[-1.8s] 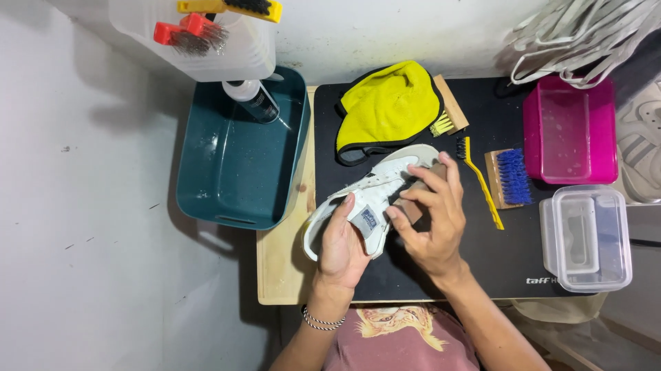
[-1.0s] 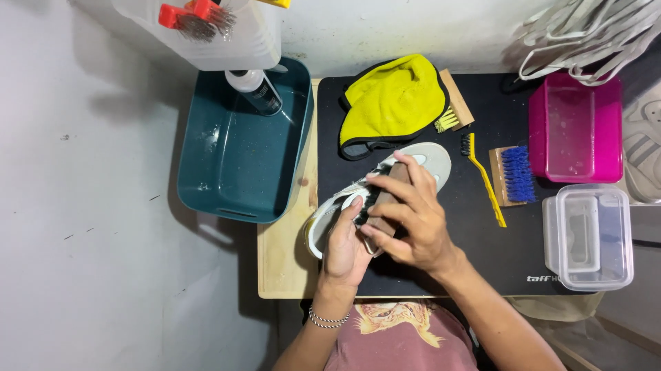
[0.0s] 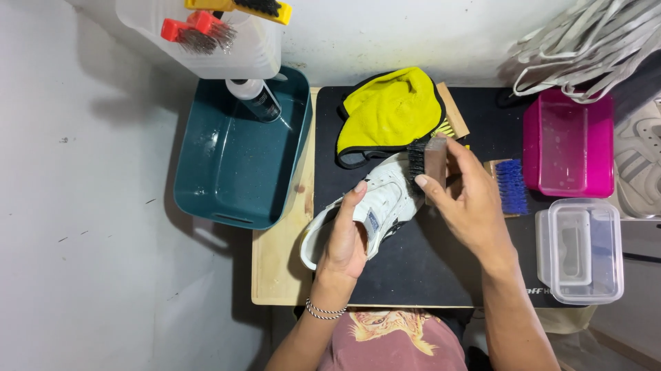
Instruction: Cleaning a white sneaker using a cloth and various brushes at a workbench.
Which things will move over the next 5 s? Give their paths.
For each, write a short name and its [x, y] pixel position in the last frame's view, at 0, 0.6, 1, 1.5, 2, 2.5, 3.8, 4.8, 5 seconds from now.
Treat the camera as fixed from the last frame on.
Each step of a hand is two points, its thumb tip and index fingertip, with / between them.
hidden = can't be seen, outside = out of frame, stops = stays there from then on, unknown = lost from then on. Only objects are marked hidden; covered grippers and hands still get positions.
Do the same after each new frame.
white sneaker with black stripes: [377, 206] [374, 209] [373, 206] [377, 213] [378, 231] [366, 234] [376, 226] [371, 226] [375, 220]
wooden brush with black bristles: [429, 167] [426, 205] [412, 212] [438, 191] [481, 175] [404, 205] [452, 191] [410, 229] [422, 215]
left hand: [365, 178]/[386, 175] [367, 177]/[390, 170] [368, 173]/[393, 164] [372, 197]/[389, 187] [422, 269]/[406, 211] [419, 261]/[409, 228] [339, 236]/[382, 204] [321, 217]/[389, 201] [328, 215]/[387, 194]
right hand: [422, 176]/[442, 134] [413, 210]/[426, 179] [399, 214]/[425, 190] [433, 183]/[461, 166] [487, 185]/[502, 147] [390, 213]/[396, 184] [442, 181]/[446, 175] [391, 235]/[390, 223] [404, 216]/[406, 205]

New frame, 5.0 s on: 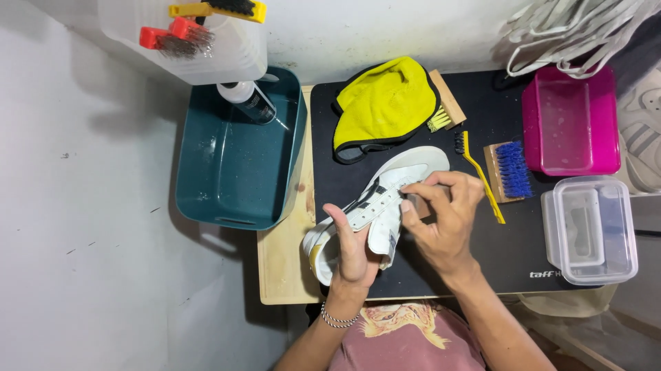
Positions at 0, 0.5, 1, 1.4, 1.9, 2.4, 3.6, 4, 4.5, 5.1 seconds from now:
wooden brush with black bristles: [419, 202] [413, 203] [426, 192] [384, 239] [355, 250] [363, 261] [434, 183] [410, 203] [417, 195] [449, 192]
left hand: [326, 210]/[385, 184] [331, 192]/[381, 169] [324, 204]/[380, 179] [316, 208]/[383, 186] [343, 212]/[375, 204] [330, 213]/[374, 211] [332, 210]/[374, 184] [329, 205]/[377, 178] [330, 208]/[376, 178] [325, 200]/[373, 177]
right hand: [401, 205]/[403, 194] [390, 209]/[395, 195] [410, 193]/[420, 183] [370, 237]/[377, 225] [338, 248]/[344, 236] [348, 259]/[352, 244] [419, 173]/[428, 170] [394, 191]/[402, 187] [399, 185]/[407, 183] [430, 181]/[435, 181]

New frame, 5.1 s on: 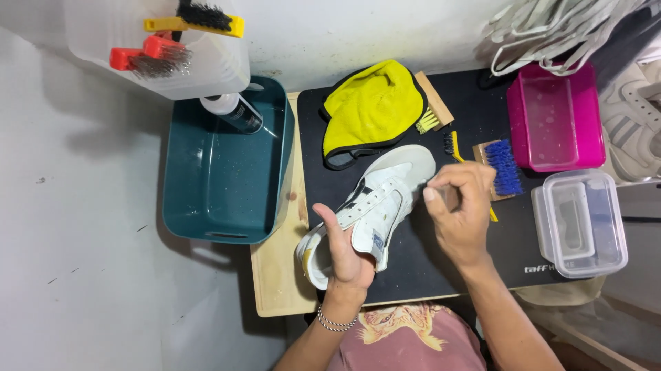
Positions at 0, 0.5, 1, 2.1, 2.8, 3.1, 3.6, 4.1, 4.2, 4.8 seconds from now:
white sneaker with black stripes: [370, 210] [370, 221] [367, 231] [425, 227] [394, 197] [387, 199] stops
wooden brush with black bristles: [445, 198] [464, 209] [413, 197] [507, 186] [470, 215] [462, 212] [476, 232] [591, 133] [576, 126] [581, 122]
left hand: [321, 210]/[368, 184] [397, 243]/[402, 218] [414, 252]/[403, 216] [421, 207]/[442, 228] [392, 179]/[372, 189] [384, 170]/[370, 187] [388, 171]/[379, 181] [386, 162]/[382, 169] [385, 162]/[383, 169] [381, 161]/[376, 171]
right hand: [426, 188]/[430, 187] [450, 202]/[458, 194] [398, 185]/[408, 183] [514, 201]/[485, 173] [433, 241]/[466, 201] [428, 242]/[446, 202] [485, 231]/[461, 218] [584, 129]/[618, 112] [561, 123]/[601, 105] [567, 113]/[605, 101]

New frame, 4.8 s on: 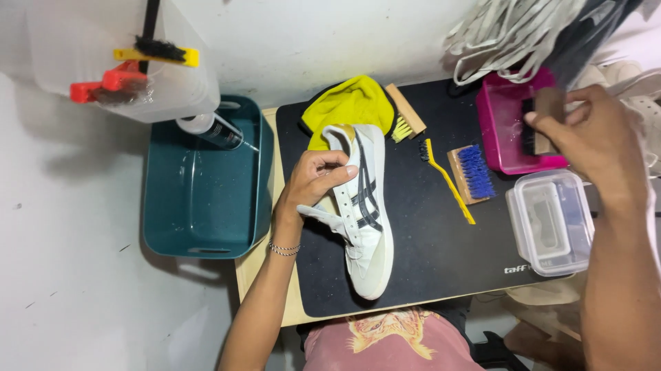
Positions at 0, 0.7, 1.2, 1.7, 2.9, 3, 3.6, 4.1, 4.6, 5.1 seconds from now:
white sneaker with black stripes: [364, 208] [364, 208] [362, 215] [362, 219] [354, 223] [351, 227] [352, 230] [349, 231] [359, 235] [361, 232]
wooden brush with black bristles: [543, 122] [549, 120] [554, 119] [549, 123] [537, 136] [500, 152] [376, 226] [372, 227] [376, 245] [366, 251]
left hand: [353, 170]/[351, 179] [355, 172]/[356, 179] [358, 178]/[356, 188] [360, 178]/[351, 192] [352, 184]/[361, 184] [355, 188]/[366, 189] [362, 187]/[350, 198] [360, 185]/[351, 200] [370, 190]/[369, 205] [365, 184]/[376, 192]
right hand: [529, 114]/[564, 101] [550, 114]/[563, 121] [551, 118]/[565, 128] [550, 116]/[558, 112] [546, 146]/[545, 128] [530, 153]/[511, 132] [360, 251]/[376, 229] [354, 238]/[376, 224] [351, 257]/[373, 238] [344, 261]/[361, 242]

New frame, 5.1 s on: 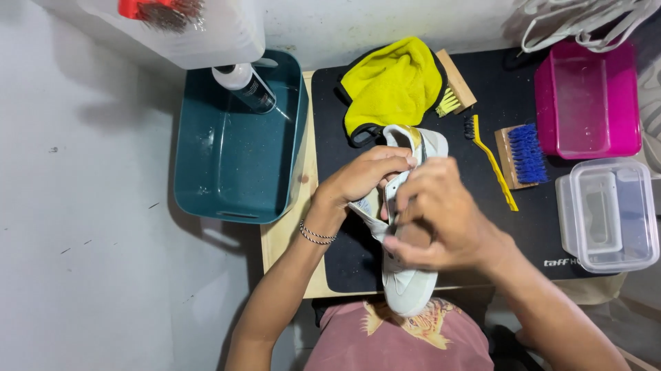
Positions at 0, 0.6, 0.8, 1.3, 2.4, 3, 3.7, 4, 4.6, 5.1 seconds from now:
white sneaker with black stripes: [397, 214] [409, 218] [419, 221] [416, 219] [399, 221] [391, 220] [393, 220] [396, 223] [402, 207] [404, 194]
wooden brush with black bristles: [412, 233] [405, 244] [440, 151] [449, 148] [439, 184] [414, 226] [419, 234] [422, 202] [412, 272] [401, 270]
left hand: [405, 164]/[417, 173] [406, 166]/[420, 168] [410, 167]/[429, 170] [413, 164]/[428, 166] [409, 165]/[422, 168] [412, 156]/[425, 166] [417, 159]/[420, 173] [417, 157]/[425, 171] [416, 159]/[417, 170] [418, 158]/[410, 170]
right hand: [386, 241]/[407, 222] [383, 235]/[403, 225] [411, 154]/[434, 145] [423, 150]/[441, 144] [412, 195]/[429, 187] [393, 234]/[409, 221] [398, 234]/[413, 222] [398, 208]/[416, 196] [388, 268]/[403, 252] [376, 261]/[396, 244]

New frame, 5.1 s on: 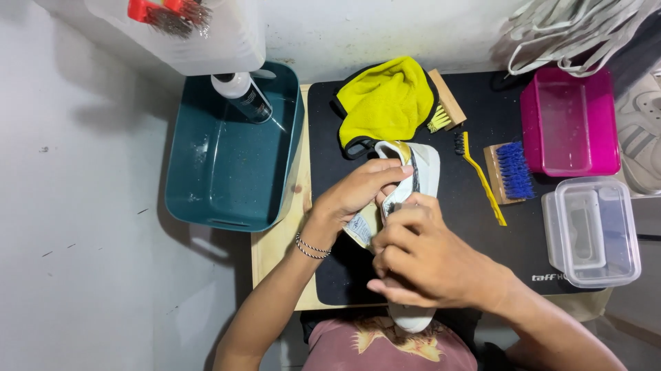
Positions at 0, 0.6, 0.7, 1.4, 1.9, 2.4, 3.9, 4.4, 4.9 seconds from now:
white sneaker with black stripes: [398, 204] [394, 221] [398, 234] [411, 228] [397, 219] [399, 209] [405, 206] [402, 207] [400, 213]
wooden brush with black bristles: [395, 278] [407, 259] [421, 230] [434, 261] [469, 243] [421, 284] [435, 260] [459, 228] [436, 205]
left hand: [411, 169]/[403, 180] [411, 168]/[403, 181] [412, 168]/[405, 183] [427, 200]/[424, 187] [411, 191]/[399, 177] [411, 181]/[411, 157] [411, 175]/[410, 133] [409, 176]/[416, 155] [407, 172]/[406, 151]
right hand: [370, 269]/[390, 253] [381, 259]/[398, 251] [392, 232]/[413, 224] [394, 283]/[424, 286] [454, 258]/[470, 252] [391, 322]/[404, 325] [384, 289]/[407, 290] [425, 233]/[443, 234] [411, 211]/[426, 209]

